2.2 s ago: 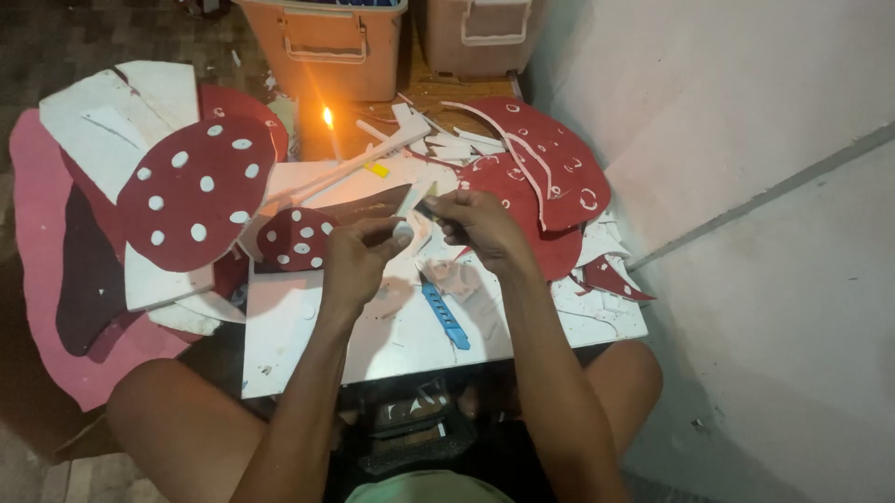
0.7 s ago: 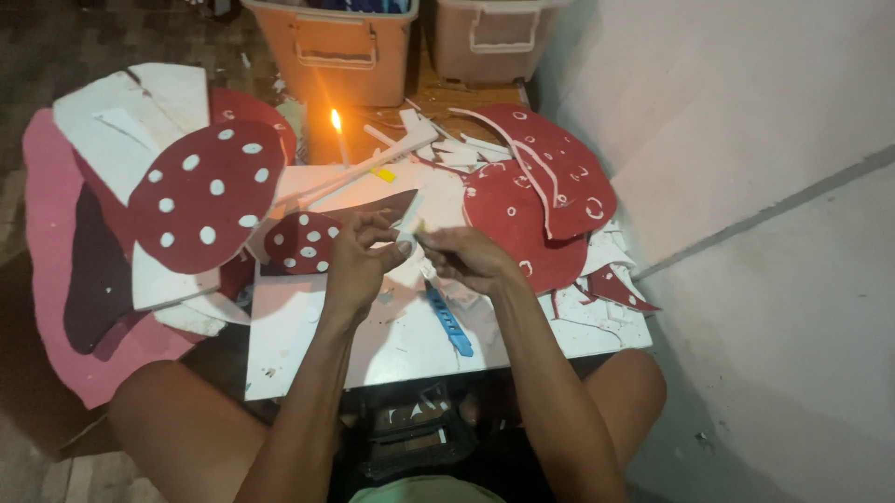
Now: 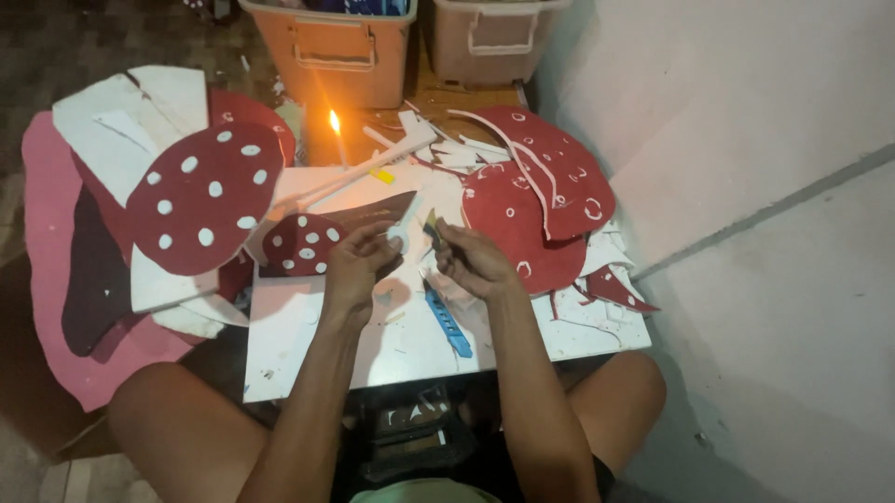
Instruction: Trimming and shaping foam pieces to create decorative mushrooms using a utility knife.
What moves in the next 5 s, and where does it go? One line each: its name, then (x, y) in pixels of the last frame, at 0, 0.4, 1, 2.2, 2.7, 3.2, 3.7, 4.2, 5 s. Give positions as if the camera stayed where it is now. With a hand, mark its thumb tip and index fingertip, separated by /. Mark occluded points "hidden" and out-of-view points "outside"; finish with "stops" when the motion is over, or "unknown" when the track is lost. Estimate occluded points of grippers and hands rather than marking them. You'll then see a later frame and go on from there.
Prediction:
small dark piece of sandpaper: (434, 232) (428, 247) (418, 279) (450, 277) (416, 257) (426, 263) (410, 258) (401, 245) (415, 242)
small white foam disc: (397, 239) (419, 253) (382, 239) (343, 306) hidden hidden hidden hidden hidden
small white foam disc: hidden hidden hidden (397, 286) (413, 275) (408, 256) (373, 257) (391, 259) (398, 251)
left hand: (401, 239)/(390, 224) (420, 255)/(410, 240) (382, 240)/(374, 231) (405, 294)/(401, 288) (419, 281)/(407, 264) (409, 257)/(404, 241) (369, 259)/(367, 250) (392, 261)/(388, 253) (398, 249)/(391, 241)
right hand: (438, 221)/(439, 234) (428, 240)/(427, 246) (418, 287)/(420, 283) (448, 272)/(450, 269) (413, 259)/(418, 263) (421, 261)/(428, 269) (404, 252)/(410, 259) (400, 236)/(408, 249) (413, 234)/(416, 246)

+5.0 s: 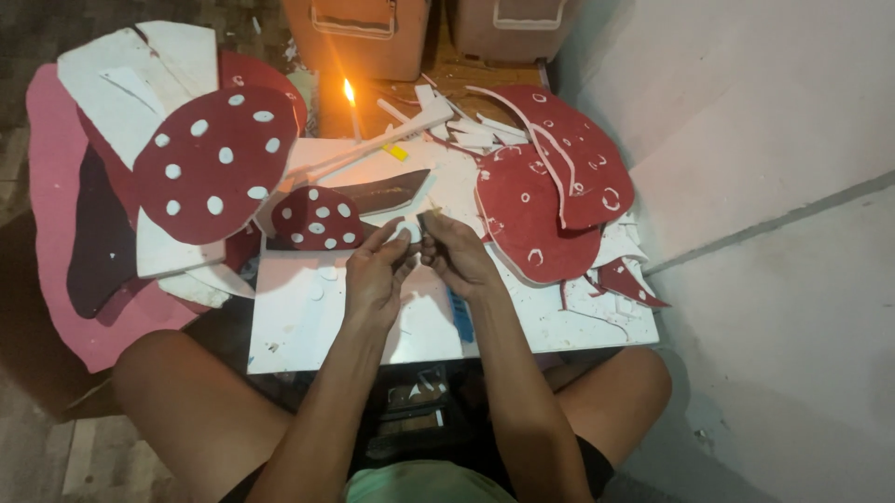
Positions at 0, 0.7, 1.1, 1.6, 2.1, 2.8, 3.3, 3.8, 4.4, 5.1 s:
small dark piece of sandpaper: (427, 224) (443, 250) (423, 268) (423, 253) (430, 246) (439, 229) (436, 218) (441, 223) (435, 229) (437, 215)
small white foam disc: (408, 232) (345, 278) hidden hidden hidden hidden hidden hidden hidden hidden
small white foam disc: hidden hidden hidden (409, 271) (406, 240) (417, 234) (422, 230) (411, 225) (416, 229) (422, 224)
left hand: (409, 230)/(402, 221) (347, 273)/(339, 260) (363, 274)/(351, 270) (412, 271)/(406, 259) (403, 239)/(399, 228) (415, 233)/(409, 221) (417, 227)/(410, 205) (409, 220)/(405, 215) (410, 224)/(409, 227) (416, 223)/(415, 224)
right hand: (425, 215)/(427, 227) (434, 245)/(441, 252) (414, 259)/(426, 269) (418, 244)/(428, 254) (425, 242)/(431, 251) (438, 219)/(442, 229) (424, 203)/(430, 217) (439, 213)/(443, 226) (436, 223)/(437, 233) (439, 203)/(436, 216)

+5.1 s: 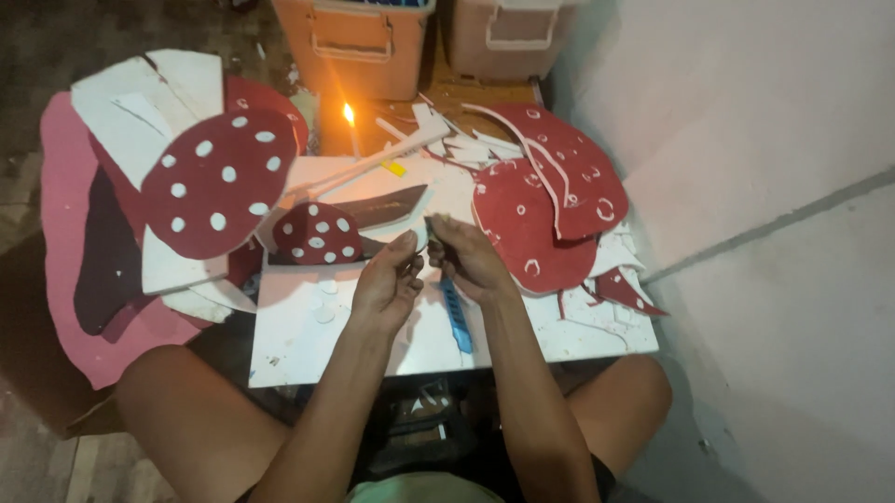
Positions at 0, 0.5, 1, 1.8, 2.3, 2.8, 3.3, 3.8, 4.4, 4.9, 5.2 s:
small dark piece of sandpaper: (432, 228) (427, 226) (423, 220) (434, 238) (422, 250) (420, 239) (413, 250) (448, 255) (441, 244) (440, 244) (442, 237)
small white foam disc: (418, 238) (415, 230) (415, 232) (408, 230) (405, 238) (404, 231) (397, 240) (371, 286) (362, 335) (307, 306) hidden
left hand: (412, 237)/(412, 237) (412, 228)/(409, 227) (411, 230)/(407, 219) (400, 229)/(407, 235) (398, 229)/(406, 240) (398, 226)/(393, 223) (389, 234)/(386, 229) (370, 291)/(359, 278) (362, 340)/(359, 329) (298, 308)/(296, 296) (353, 299)/(336, 297)
right hand: (433, 216)/(431, 229) (424, 213)/(424, 226) (422, 211)/(425, 228) (427, 226)/(433, 235) (409, 250)/(420, 248) (406, 242)/(420, 243) (405, 253)/(418, 246) (451, 257)/(453, 261) (420, 297)/(422, 297) (444, 257)/(443, 242) (435, 246)/(442, 242)

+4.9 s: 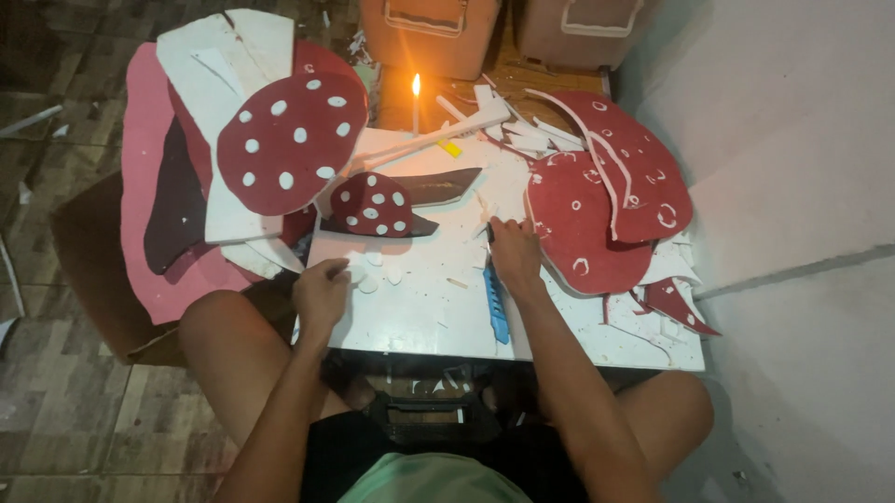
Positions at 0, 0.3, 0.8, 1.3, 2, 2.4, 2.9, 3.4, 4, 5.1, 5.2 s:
small dark piece of sandpaper: (491, 231) (496, 224) (489, 238) (472, 235) (465, 208) (469, 209) (475, 214) (474, 191) (492, 193) (498, 182) (517, 179)
small white foam disc: hidden hidden (439, 264) (460, 241) (451, 206) (462, 216) (453, 204) (459, 190) (462, 188) (477, 200) (476, 199)
left hand: (347, 275)/(346, 263) (400, 273)/(383, 269) (438, 265)/(436, 253) (457, 247)/(455, 239) (456, 212)/(448, 194) (458, 212)/(452, 194) (453, 203)/(446, 194) (462, 191)/(455, 180) (461, 189)/(453, 177) (475, 196)/(465, 187) (475, 202)/(468, 194)
right hand: (493, 244)/(494, 228) (487, 231)/(495, 229) (485, 240)/(488, 241) (464, 232)/(458, 225) (461, 207)/(455, 192) (465, 213)/(464, 195) (472, 220)/(465, 207) (468, 180)/(462, 168) (490, 198)/(481, 185) (493, 180)/(480, 177) (515, 183)/(500, 179)

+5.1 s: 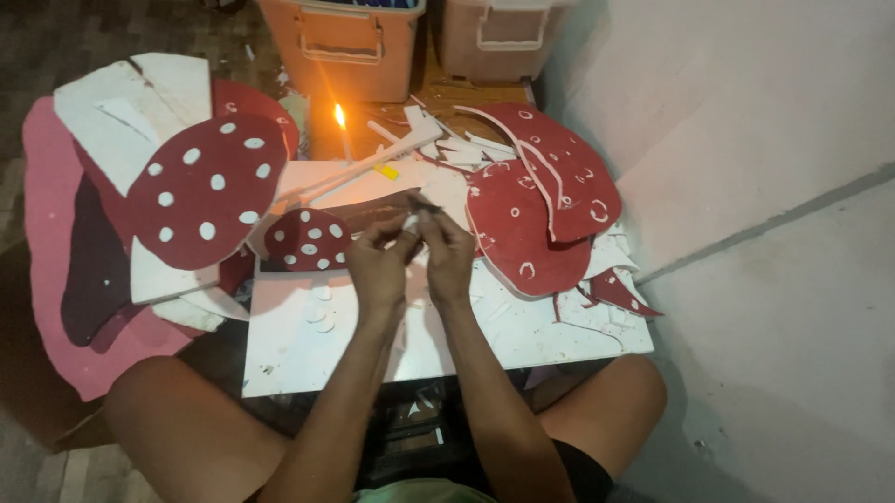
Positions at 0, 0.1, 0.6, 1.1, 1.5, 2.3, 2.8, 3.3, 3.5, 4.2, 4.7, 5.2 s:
blue utility knife: (451, 325) (451, 325) (451, 325) (451, 325) (451, 325) (451, 325) (451, 325) (451, 325) (451, 325) (451, 325) (451, 295) (439, 289)
small dark piece of sandpaper: (424, 205) (442, 199) (419, 195) (422, 208) (413, 218) (424, 212) (419, 188) (431, 209) (416, 225) (470, 237) (454, 235) (454, 235)
small white foam disc: (410, 224) (409, 222) (405, 207) (395, 209) (389, 199) (396, 202) (408, 222) (396, 205) (392, 196) (393, 234) (343, 311) (305, 327)
left hand: (407, 220)/(396, 212) (408, 226)/(400, 219) (405, 208)/(396, 206) (393, 215)/(382, 211) (389, 200)/(379, 196) (397, 204)/(381, 190) (410, 224)/(395, 209) (397, 207)/(383, 199) (397, 198)/(380, 191) (390, 238)/(380, 228) (340, 314)/(336, 304) (309, 332)/(295, 323)
right hand: (418, 204)/(406, 202) (440, 203)/(426, 201) (417, 207)/(414, 187) (422, 213)/(410, 208) (412, 227)/(405, 212) (419, 220)/(403, 217) (410, 191)/(401, 190) (425, 213)/(416, 204) (411, 229)/(410, 210) (467, 244)/(475, 237) (454, 302)/(465, 295) (446, 297)/(445, 294)

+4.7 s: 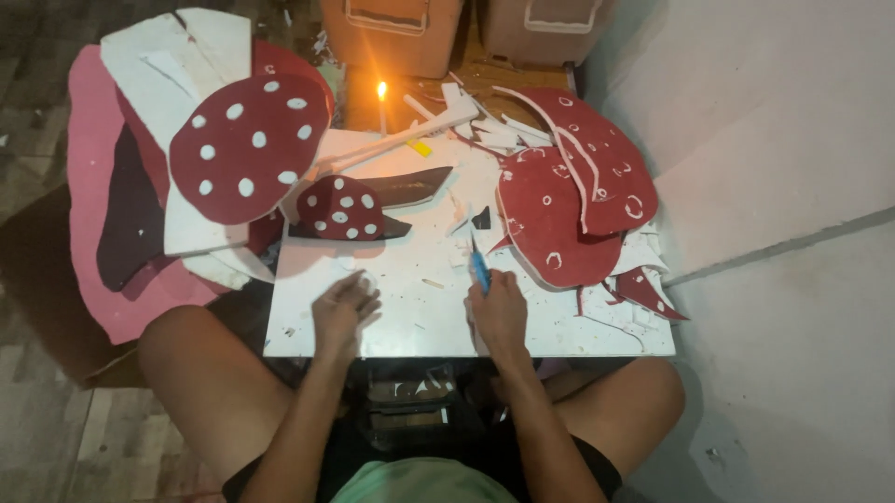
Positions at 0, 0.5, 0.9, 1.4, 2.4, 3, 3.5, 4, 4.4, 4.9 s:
blue utility knife: (481, 274) (468, 268) (459, 282) (431, 287) (434, 288) (429, 284) (428, 280) (427, 279) (438, 299) (434, 288)
small white foam disc: (366, 282) (328, 293) (379, 281) (407, 275) stops
left hand: (364, 284)/(359, 274) (332, 299)/(319, 288) (388, 285)/(375, 271) (405, 277)/(403, 268) (410, 276)/(409, 264) stops
right hand: (476, 285)/(488, 279) (470, 279)/(468, 276) (465, 295)/(461, 290) (423, 305)/(427, 289) (426, 318)/(433, 295) (424, 331)/(430, 293) (426, 328)/(430, 294) (419, 313)/(427, 292) (434, 329)/(442, 314) (428, 326)/(434, 297)

